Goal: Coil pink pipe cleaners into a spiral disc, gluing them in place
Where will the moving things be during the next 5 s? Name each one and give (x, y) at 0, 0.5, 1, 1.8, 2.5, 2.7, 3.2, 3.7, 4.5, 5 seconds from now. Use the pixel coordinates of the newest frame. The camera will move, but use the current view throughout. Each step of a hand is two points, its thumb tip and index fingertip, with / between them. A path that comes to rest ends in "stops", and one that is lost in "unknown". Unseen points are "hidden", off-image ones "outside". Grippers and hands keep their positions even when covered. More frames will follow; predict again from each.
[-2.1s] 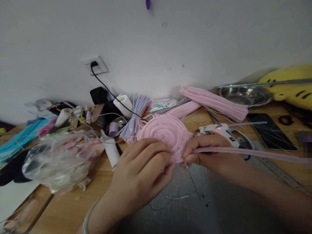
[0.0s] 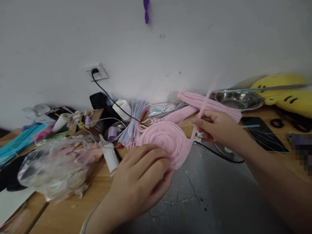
left hand: (168, 166)/(170, 170) (168, 168)/(173, 167) (169, 166)/(173, 167) (169, 164)/(174, 161) (170, 165)/(174, 162) (170, 165)/(174, 161) (170, 164)/(174, 162) (170, 165)/(174, 163) (169, 165)/(174, 164) (168, 165)/(171, 166)
right hand: (188, 121)/(196, 127) (188, 127)/(189, 131) (186, 150)/(189, 151) (186, 162)/(186, 165) (185, 159)/(185, 165) (186, 159)/(187, 165) (185, 158)/(186, 165) (186, 159)/(186, 165) (186, 158)/(185, 165) (186, 162)/(186, 166)

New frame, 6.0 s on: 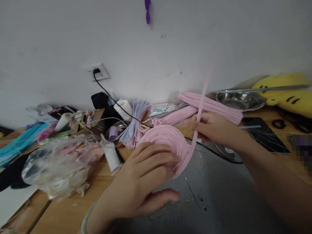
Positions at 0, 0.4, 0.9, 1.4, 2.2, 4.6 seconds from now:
pink pipe cleaner spiral disc with loose tail: (163, 150) (167, 151) (166, 147) (164, 148) (162, 148) (150, 156)
white hot glue gun: (207, 133) (207, 133) (207, 133) (207, 133) (229, 127) (242, 175)
left hand: (182, 196)/(174, 179) (189, 207)/(178, 180) (182, 174)/(188, 169) (180, 177)/(185, 168) (183, 172)/(186, 168) (170, 144)/(180, 145)
right hand: (182, 122)/(193, 133) (172, 121)/(189, 130) (175, 120)/(182, 131) (234, 146)/(249, 157) (223, 131)/(225, 136) (217, 172)/(216, 172)

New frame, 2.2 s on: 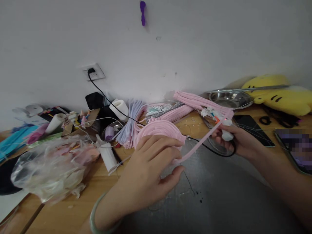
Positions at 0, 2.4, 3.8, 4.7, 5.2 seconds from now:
pink pipe cleaner spiral disc with loose tail: (159, 143) (147, 151) (149, 153) (156, 147) (155, 147)
white hot glue gun: (219, 121) (228, 157) (229, 123) (219, 125) (209, 128)
left hand: (179, 164)/(182, 160) (167, 139)/(176, 139) (170, 145)/(179, 141) (180, 142)/(193, 149) (180, 147)/(190, 147)
right hand: (215, 127)/(218, 131) (210, 163)/(210, 164) (216, 128)/(226, 141) (210, 125)/(220, 135) unknown

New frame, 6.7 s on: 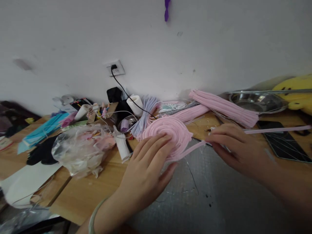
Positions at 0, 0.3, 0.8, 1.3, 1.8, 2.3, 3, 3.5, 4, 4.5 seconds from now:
pink pipe cleaner spiral disc with loose tail: (167, 138) (164, 138) (167, 147) (166, 150) (167, 150) (167, 150) (166, 150) (166, 148) (164, 149) (158, 137)
left hand: (173, 160)/(175, 144) (158, 156)/(168, 153) (161, 168)/(170, 168) (172, 179)/(171, 175) (173, 180)/(167, 183) (173, 180)/(170, 173) (178, 181)/(182, 161) (174, 180)/(180, 161) (158, 180)/(174, 162) (153, 163)/(161, 156)
right hand: (212, 142)/(205, 142) (209, 144)/(202, 143) (204, 155)/(202, 157) (200, 158)/(199, 160) (201, 159)/(201, 164) (207, 169)/(204, 176) (200, 149)/(198, 147) (201, 148)/(191, 143) (193, 146)/(186, 148) (184, 151)/(180, 154)

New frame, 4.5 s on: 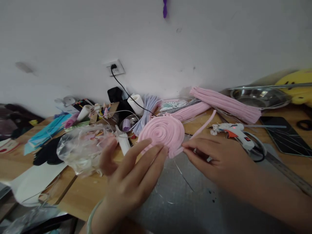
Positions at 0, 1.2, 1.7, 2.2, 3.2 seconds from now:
pink pipe cleaner spiral disc with loose tail: (161, 135) (159, 136) (163, 142) (159, 141) (162, 141)
left hand: (156, 160)/(164, 153) (164, 156)/(170, 155) (162, 173)/(173, 164) (151, 165)/(164, 165) (189, 119)/(197, 116)
right hand: (187, 148)/(183, 151) (178, 142)/(175, 140) (184, 133)/(183, 134) (184, 133)/(180, 136) (189, 135)/(181, 134)

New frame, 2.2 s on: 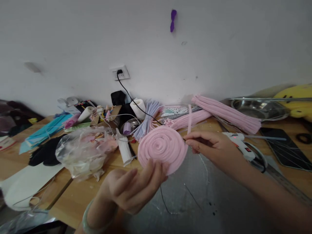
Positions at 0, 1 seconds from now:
left hand: (152, 172)/(166, 172) (192, 128)/(200, 125)

